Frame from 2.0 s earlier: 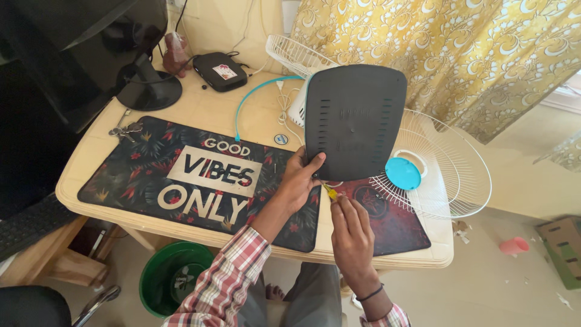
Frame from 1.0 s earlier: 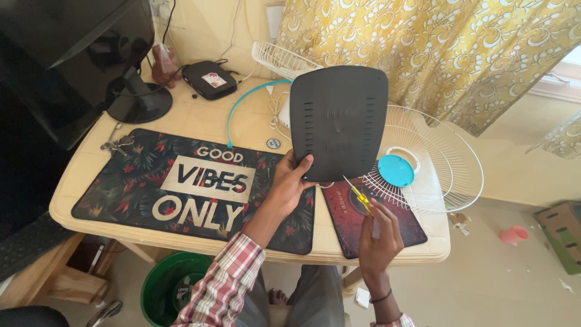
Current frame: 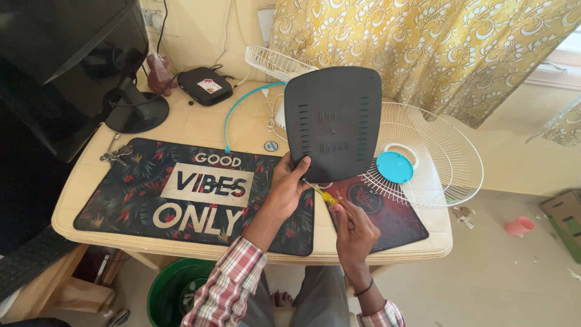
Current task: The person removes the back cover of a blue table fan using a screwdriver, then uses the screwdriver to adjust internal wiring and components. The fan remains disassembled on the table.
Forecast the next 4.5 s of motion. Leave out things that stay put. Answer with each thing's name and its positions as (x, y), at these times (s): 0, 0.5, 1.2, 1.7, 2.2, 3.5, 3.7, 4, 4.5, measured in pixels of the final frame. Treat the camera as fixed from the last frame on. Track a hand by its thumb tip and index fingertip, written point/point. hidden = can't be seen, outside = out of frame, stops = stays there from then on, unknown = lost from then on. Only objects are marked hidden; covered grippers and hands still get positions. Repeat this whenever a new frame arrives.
right hand: (339, 205)/(341, 199) (337, 206)/(341, 199) (327, 211)/(325, 202) (323, 219)/(320, 215) (341, 222)/(337, 215) (338, 208)/(340, 201) (333, 211)/(335, 203) (327, 214)/(326, 205) (326, 220)/(326, 212)

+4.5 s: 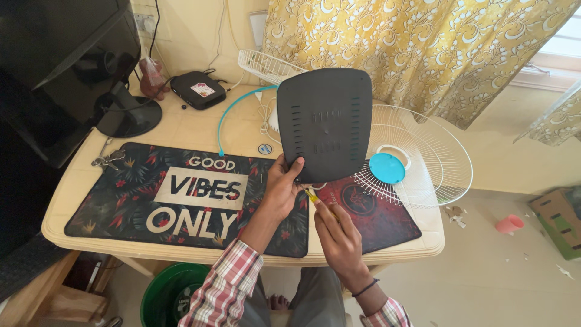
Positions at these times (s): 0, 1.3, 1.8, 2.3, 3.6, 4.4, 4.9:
yellow screwdriver: (314, 199) (362, 210) stops
black fan base cover: (324, 126) (326, 129) (329, 132) (328, 136) (327, 150) (326, 192) (328, 192)
blue and white table fan: (272, 111) (275, 98) (279, 108) (279, 109) (289, 105) (301, 134) (301, 134)
small black rubber foot: hidden hidden hidden hidden (322, 200) (316, 213) (310, 207)
left hand: (300, 158)/(302, 151) (304, 161)/(306, 152) (305, 165)/(306, 158) (303, 169)/(303, 161) (301, 179)/(302, 168) (300, 217)/(296, 197) (276, 209)/(264, 193)
right hand: (319, 219)/(320, 211) (369, 214)/(370, 207) (315, 197)/(317, 187) (299, 194)/(302, 184) (318, 202)/(327, 200) (312, 214)/(319, 214) (308, 211)/(316, 209)

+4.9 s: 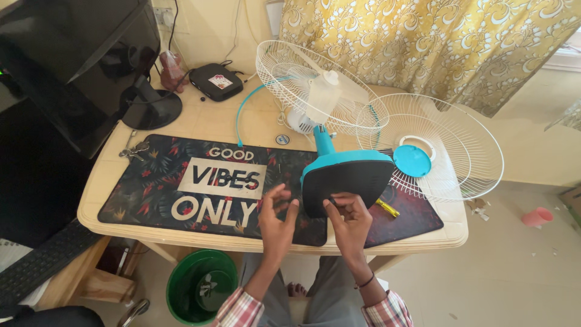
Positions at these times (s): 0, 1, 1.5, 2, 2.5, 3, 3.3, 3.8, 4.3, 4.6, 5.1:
small black rubber foot: (330, 200) (325, 204) (326, 204) (320, 200) (287, 206) (261, 199) (246, 190) stops
small metal screw: hidden (322, 205) (324, 205) (317, 201) (257, 198) hidden hidden hidden hidden hidden hidden
left hand: (296, 202)/(283, 185) (322, 208)/(322, 200) (322, 208)/(322, 200) (315, 206)/(312, 200) (253, 199)/(252, 195) (228, 188)/(228, 187) (229, 186)/(230, 185) (228, 187)/(229, 184) (225, 184)/(225, 181) (263, 184)/(261, 177) (315, 200)/(307, 181)
right hand: (328, 204)/(336, 202) (330, 206)/(329, 203) (332, 207)/(328, 204) (325, 205)/(322, 202) (292, 209)/(290, 207) (261, 201)/(262, 199) (250, 190)/(249, 189) (245, 189)/(243, 187) (276, 211)/(272, 209) (338, 208)/(334, 201) (384, 195)/(392, 181)

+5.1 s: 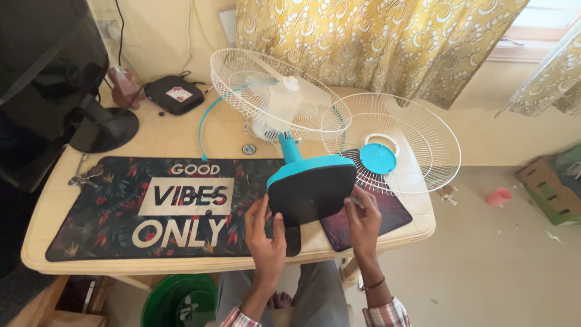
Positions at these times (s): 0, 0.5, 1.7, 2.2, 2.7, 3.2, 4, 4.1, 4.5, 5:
black fan base cover: (311, 194) (312, 194) (315, 196) (306, 211) (292, 221) (239, 242) (198, 216) (194, 209) (160, 173) (158, 173)
left hand: (278, 214)/(267, 195) (281, 208)/(268, 195) (293, 202)/(270, 199) (276, 215)/(256, 211) (254, 221)/(246, 210) (199, 240)/(191, 223) (170, 241)/(170, 232) (171, 233)/(167, 225) (153, 192)/(140, 187) (157, 189)/(138, 188)
right hand: (347, 199)/(353, 184) (341, 193)/(353, 188) (343, 196)/(355, 192) (338, 214)/(353, 209) (331, 226)/(343, 219) (289, 247)/(290, 241) (244, 230)/(236, 222) (241, 230)/(236, 221) (249, 235)/(244, 228) (252, 238)/(247, 232)

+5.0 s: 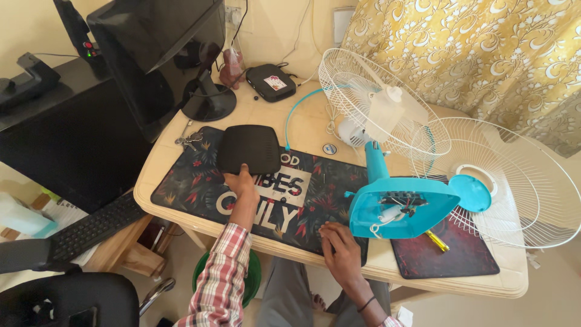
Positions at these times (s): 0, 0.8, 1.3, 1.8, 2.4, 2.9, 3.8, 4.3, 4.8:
yellow screwdriver: (434, 238) (434, 238) (434, 238) (434, 238) (430, 230) (438, 238) (421, 223) (409, 224) (409, 228)
black fan base cover: (249, 150) (260, 154) stops
blue and white table fan: (372, 143) (372, 143) (372, 143) (374, 143) (370, 140) (374, 118) (370, 127) (364, 141) (368, 140)
left hand: (245, 163)/(230, 158) (269, 185)/(269, 182) (342, 219)/(338, 204) (378, 220)/(368, 197) (366, 205)/(363, 202) (361, 174)/(358, 171) (355, 171)/(345, 145) (340, 191)/(341, 177) (358, 198)/(348, 154)
right hand: (325, 236)/(322, 230) (321, 233)/(320, 227) (380, 248)/(379, 242) (443, 247)/(444, 244) (437, 239)/(443, 233) (444, 249)/(451, 245) (437, 247)/(444, 237) (424, 240)/(428, 230) (430, 247)/(429, 238)

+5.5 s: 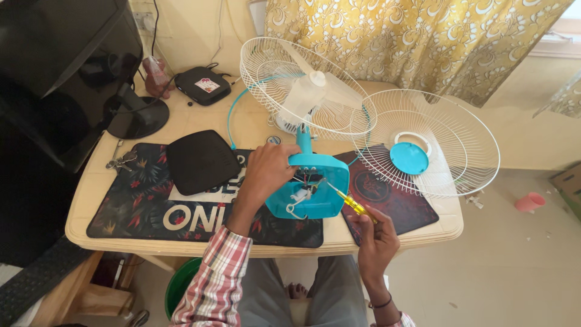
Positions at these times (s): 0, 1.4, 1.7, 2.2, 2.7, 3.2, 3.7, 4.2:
yellow screwdriver: (350, 202) (364, 200) (364, 199) (361, 199) (359, 199) (358, 198) (362, 197) (366, 196)
left hand: (297, 163)/(300, 155) (332, 168)/(321, 151) (333, 168)/(320, 150) (333, 169)/(320, 151) (335, 168)/(321, 151) (336, 167)/(321, 151) (338, 168)/(323, 152) (339, 167)/(325, 156)
right hand: (365, 216)/(366, 207) (375, 216)/(380, 207) (374, 215)/(379, 205) (369, 216)/(378, 207) (365, 218)/(374, 208) (368, 220)/(370, 207) (372, 216)/(369, 209) (374, 211)/(379, 194)

